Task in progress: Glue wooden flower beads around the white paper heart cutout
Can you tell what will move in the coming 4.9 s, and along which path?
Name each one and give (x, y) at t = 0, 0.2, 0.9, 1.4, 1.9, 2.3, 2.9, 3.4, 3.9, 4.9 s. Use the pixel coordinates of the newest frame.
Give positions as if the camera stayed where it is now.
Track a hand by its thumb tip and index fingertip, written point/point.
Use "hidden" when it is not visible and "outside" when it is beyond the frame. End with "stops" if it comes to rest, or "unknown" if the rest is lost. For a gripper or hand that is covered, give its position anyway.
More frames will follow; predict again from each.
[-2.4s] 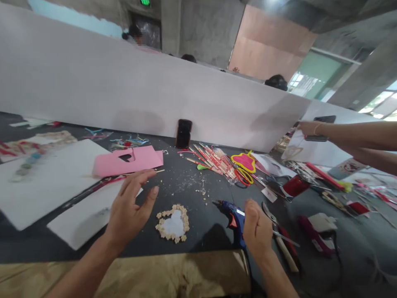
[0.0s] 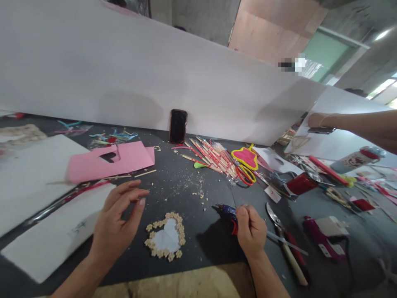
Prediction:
left hand: (143, 197)/(147, 193) (141, 198)/(146, 193) (145, 200)/(147, 194) (144, 201)/(129, 222) (137, 202)/(144, 207) (133, 199)/(140, 204) (136, 197)/(133, 184) (161, 228)/(173, 214) (176, 245)/(183, 221) (179, 241)/(182, 224)
right hand: (239, 209)/(237, 220) (240, 209)/(236, 218) (242, 207)/(240, 216) (237, 208)/(238, 199) (238, 207)/(243, 223) (240, 205)/(252, 226) (243, 204)/(254, 225) (207, 240)/(198, 225) (195, 228)/(188, 210) (199, 223)/(192, 222)

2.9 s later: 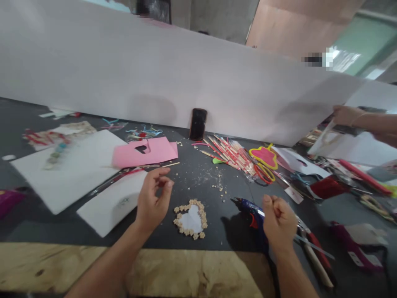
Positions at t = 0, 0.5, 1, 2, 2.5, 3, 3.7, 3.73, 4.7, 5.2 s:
left hand: (169, 182)/(166, 171) (187, 211)/(197, 200) (199, 228)/(204, 208) (201, 226)/(203, 212) (200, 225)/(204, 213) (195, 216)/(204, 211) (194, 219)/(203, 210) (194, 220)/(203, 210) (190, 213)/(198, 209) (195, 219)/(203, 210)
right hand: (264, 197)/(275, 217) (227, 227)/(219, 213) (215, 217)/(208, 200) (219, 213)/(212, 211) (222, 207)/(218, 211) (223, 210)/(222, 223) (220, 215)/(218, 223) (220, 216)/(216, 222) (216, 222)/(212, 228) (191, 246)/(185, 226)

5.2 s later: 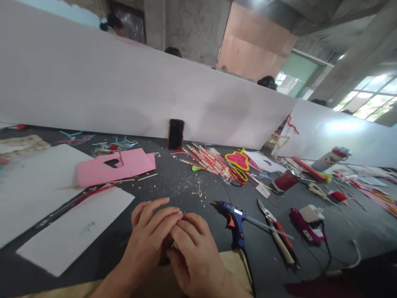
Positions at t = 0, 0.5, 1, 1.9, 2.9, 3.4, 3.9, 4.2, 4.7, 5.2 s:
single wooden flower bead: (182, 244) (182, 244) (182, 244) (182, 244) (182, 244) (182, 244) (182, 244) (181, 243) (181, 240) (179, 236)
left hand: (173, 226)/(181, 216) (146, 210)/(154, 204) (162, 210)/(173, 205) (171, 232)/(183, 228) (164, 226)/(182, 217) (168, 224)/(180, 218) (168, 221)/(178, 218) (167, 223)/(178, 220) (160, 220)/(175, 208) (159, 216)/(173, 205)
right hand: (170, 253)/(163, 235) (211, 233)/(208, 222) (199, 228)/(191, 218) (200, 227)/(197, 237) (189, 230)/(187, 233) (188, 228)/(187, 231) (188, 233)/(185, 232) (183, 240)/(183, 237) (183, 236)/(183, 237) (183, 232)/(182, 235)

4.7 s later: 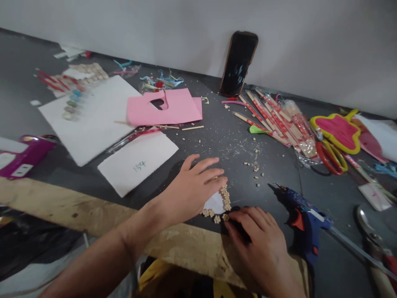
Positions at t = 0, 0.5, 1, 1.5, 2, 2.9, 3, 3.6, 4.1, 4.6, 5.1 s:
heart-shaped ring of wooden flower beads: (218, 197) (218, 197) (218, 197) (218, 197) (218, 197) (219, 192) stops
left hand: (206, 188)/(226, 181) (205, 184)/(224, 177) (210, 197)/(228, 199) (203, 171)/(215, 166) (214, 185)/(219, 173) (217, 183)/(222, 168) (216, 181)/(222, 166) (217, 179)/(223, 173) (217, 178)/(223, 175) (215, 177)/(222, 175) (213, 176)/(222, 172)
right hand: (231, 219)/(230, 218) (232, 215)/(230, 215) (232, 215)/(230, 214) (234, 225)/(234, 220) (237, 187)/(229, 175) (236, 183)/(231, 184) (237, 184)/(232, 183) (236, 183)/(236, 170) (253, 176)/(250, 177) (327, 175)/(321, 167) (240, 186)/(234, 184)

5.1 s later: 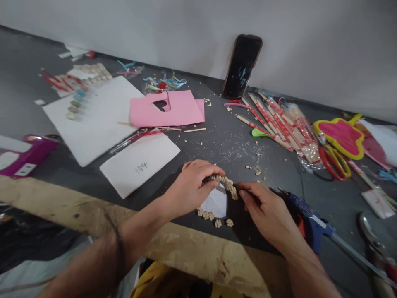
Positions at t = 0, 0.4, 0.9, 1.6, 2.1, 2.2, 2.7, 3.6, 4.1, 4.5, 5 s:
heart-shaped ring of wooden flower beads: (220, 194) (221, 194) (221, 194) (221, 193) (222, 197) (222, 197) (222, 197) (220, 199) (215, 203) stops
left hand: (215, 180)/(224, 176) (216, 180)/(224, 177) (215, 180)/(223, 177) (214, 180)/(222, 177) (219, 185)/(226, 182) (219, 185)/(227, 182) (218, 185)/(226, 181) (217, 184)/(224, 181) (207, 164)/(216, 161) (195, 156)/(204, 151) (179, 203)/(193, 196)
right hand: (242, 191)/(235, 188) (242, 191)/(237, 193) (255, 188)/(250, 186) (256, 193)/(252, 193) (243, 186)/(234, 178) (241, 186)/(233, 184) (263, 180)/(259, 180) (265, 182)/(256, 181) (273, 187)/(279, 182) unknown

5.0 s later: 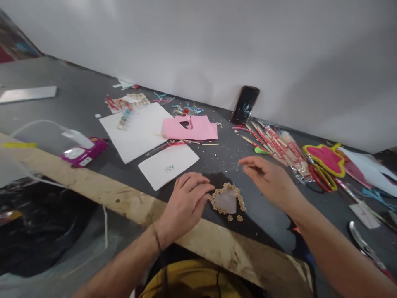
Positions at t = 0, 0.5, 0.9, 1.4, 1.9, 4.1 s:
left hand: (205, 192)/(214, 188) (233, 170)/(235, 148) (277, 151)/(273, 159) (284, 139)/(285, 145) (297, 174)/(304, 161) (156, 291)/(178, 289)
right hand: (247, 167)/(241, 163) (273, 132)/(263, 133) (362, 128)/(357, 122) (269, 163)/(268, 166) (291, 148)/(280, 152) (238, 295)/(220, 271)

